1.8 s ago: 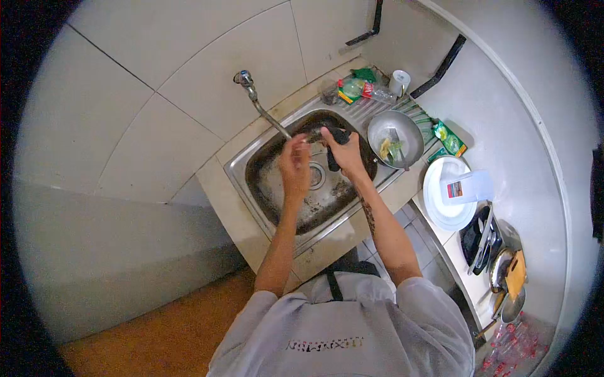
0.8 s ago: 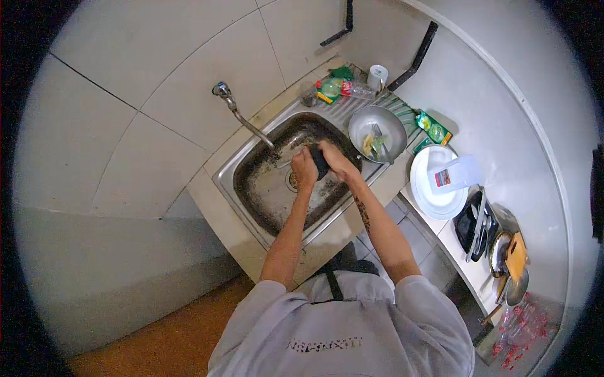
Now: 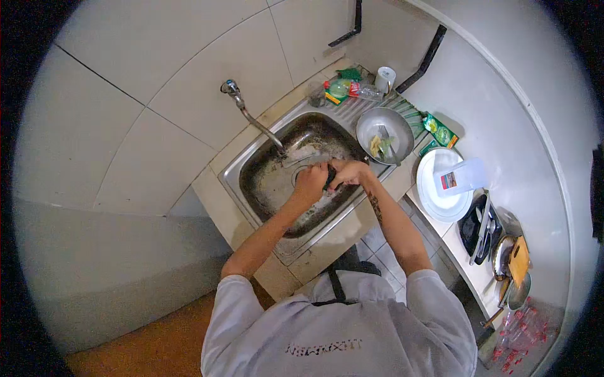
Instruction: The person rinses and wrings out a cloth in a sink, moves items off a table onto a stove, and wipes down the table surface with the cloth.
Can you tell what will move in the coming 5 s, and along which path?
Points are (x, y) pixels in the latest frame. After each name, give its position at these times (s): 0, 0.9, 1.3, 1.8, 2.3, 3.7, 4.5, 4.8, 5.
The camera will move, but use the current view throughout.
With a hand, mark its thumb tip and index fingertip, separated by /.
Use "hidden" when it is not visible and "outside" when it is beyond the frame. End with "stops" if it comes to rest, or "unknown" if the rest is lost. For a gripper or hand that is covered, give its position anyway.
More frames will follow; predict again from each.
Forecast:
dark grey and olive-green cloth: (329, 176) (327, 171) (327, 169) (337, 154) (472, 219) outside outside outside outside
left hand: (322, 188)/(321, 167) (323, 176)/(320, 170) (325, 175)/(321, 165) (336, 166)/(335, 150) (480, 214)/(479, 207) outside outside outside outside
right hand: (333, 191)/(326, 177) (327, 176)/(332, 168) (330, 168)/(331, 163) (342, 159)/(346, 150) (466, 229)/(476, 210) outside outside outside outside

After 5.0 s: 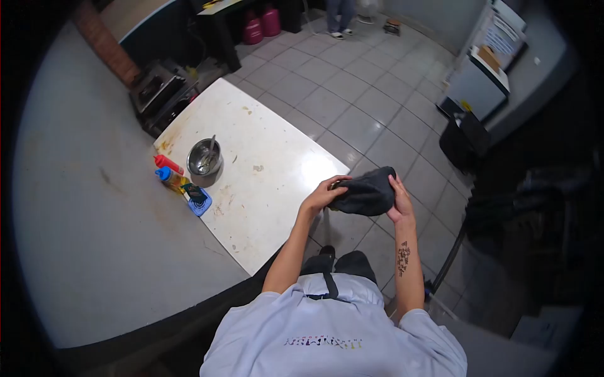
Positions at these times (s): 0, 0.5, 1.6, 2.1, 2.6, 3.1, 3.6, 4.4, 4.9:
dark grey and olive-green cloth: (364, 193) (344, 137) (281, 107) (275, 108) (283, 101) (305, 94) (319, 81) (245, 61) (210, 69)
left hand: (346, 191)/(351, 179) (331, 151)/(316, 142) (277, 114)/(276, 118) (270, 110)/(266, 119) (283, 102)/(282, 111) (308, 95)/(308, 104) (322, 82)/(323, 87) (238, 54)/(231, 60) (205, 72)/(201, 77)
right hand: (390, 176)/(385, 170) (354, 122)/(348, 122) (280, 94)/(274, 97) (264, 105)/(252, 108) (260, 101)/(252, 105) (261, 99)/(251, 102) (287, 100)/(280, 104) (242, 62)/(242, 69) (212, 62)/(211, 66)

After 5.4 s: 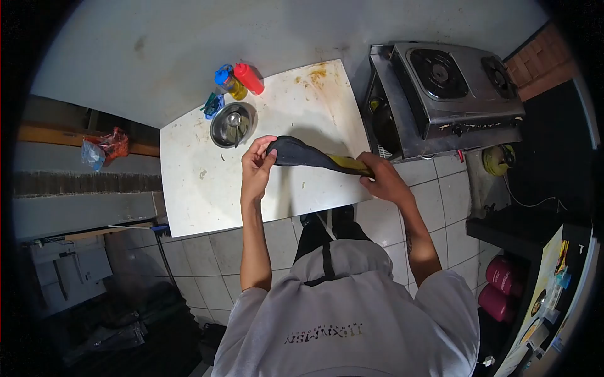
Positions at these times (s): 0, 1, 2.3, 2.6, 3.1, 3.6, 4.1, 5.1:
dark grey and olive-green cloth: (314, 156) (343, 155) (341, 156) (336, 143) (325, 114) (319, 95) (311, 94) (307, 87)
left hand: (278, 150)/(277, 136) (308, 192)/(311, 188) unknown
right hand: (359, 176)/(361, 164) (375, 193)/(368, 186) (347, 162)/(354, 144) (343, 143)/(349, 125) (333, 110)/(338, 94) (325, 89)/(326, 74) (309, 90)/(303, 77) (309, 78)/(308, 66)

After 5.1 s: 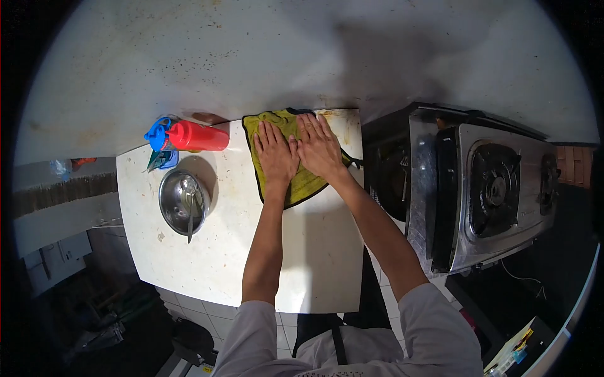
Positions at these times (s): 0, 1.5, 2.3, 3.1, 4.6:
dark grey and olive-green cloth: (294, 156) (334, 155) (292, 170) (325, 159) (324, 195)
left hand: (292, 138)/(271, 123) (341, 136)/(330, 114) (279, 164)/(261, 147) (335, 149)/(329, 126) (235, 309)/(238, 303)
right hand: (299, 141)/(302, 117) (343, 139)/(349, 119) (278, 166)/(271, 148) (338, 153)/(353, 133) (316, 201)/(327, 166)

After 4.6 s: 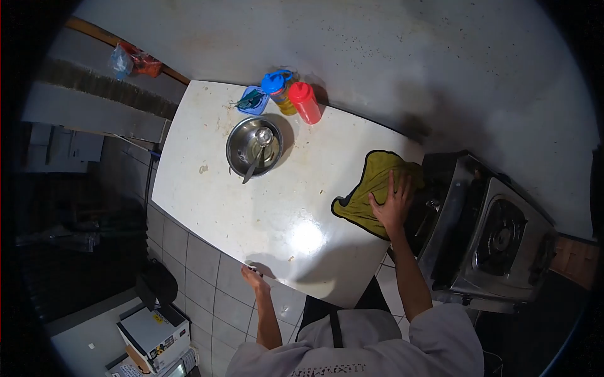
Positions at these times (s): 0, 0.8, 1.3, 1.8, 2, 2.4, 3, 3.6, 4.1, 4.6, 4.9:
dark grey and olive-green cloth: (380, 192) (380, 186) (374, 162) (386, 188) (371, 225) (355, 262) (385, 185) (366, 153) (337, 151) (311, 226) (302, 265)
left hand: (242, 265)/(244, 263) (240, 260)/(250, 259) (239, 259)/(252, 260) (239, 259)/(251, 263) (239, 260)/(251, 262) (240, 260)/(249, 258) (277, 279)/(280, 271) (278, 279)/(281, 272) (278, 279)/(286, 271) (278, 278)/(290, 278) (277, 279)/(290, 278)
right hand: (371, 195)/(393, 171) (370, 187)/(388, 164) (365, 159)/(376, 134) (378, 192)/(398, 177) (357, 234)/(376, 217) (344, 270)/(362, 251) (380, 175)/(402, 157) (354, 147)/(364, 127) (318, 152)/(324, 129) (303, 242)/(297, 220) (302, 284)/(291, 267)

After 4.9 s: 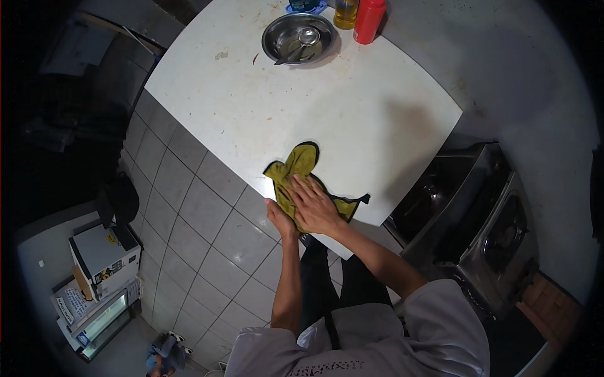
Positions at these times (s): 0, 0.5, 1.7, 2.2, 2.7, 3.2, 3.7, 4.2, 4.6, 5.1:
dark grey and olive-green cloth: (304, 188) (351, 148) (307, 169) (328, 167) (284, 197) (259, 167) (279, 176) (300, 144) (302, 116) (305, 107)
left hand: (265, 200)/(280, 204) (266, 196)/(277, 197) (269, 193)/(276, 200) (269, 195)/(277, 197) (251, 192)/(271, 192) (229, 163)/(237, 164) (230, 160)/(235, 168) (227, 161)/(227, 170) (251, 61)/(249, 60) (273, 51)/(268, 43)
right hand: (296, 212)/(290, 187) (341, 141)/(357, 115) (293, 182)/(302, 159) (318, 161)/(329, 140) (279, 220)/(276, 198) (242, 178)/(247, 155) (274, 183)/(282, 165) (300, 133)/(322, 121) (298, 107)/(321, 97) (300, 99)/(324, 91)

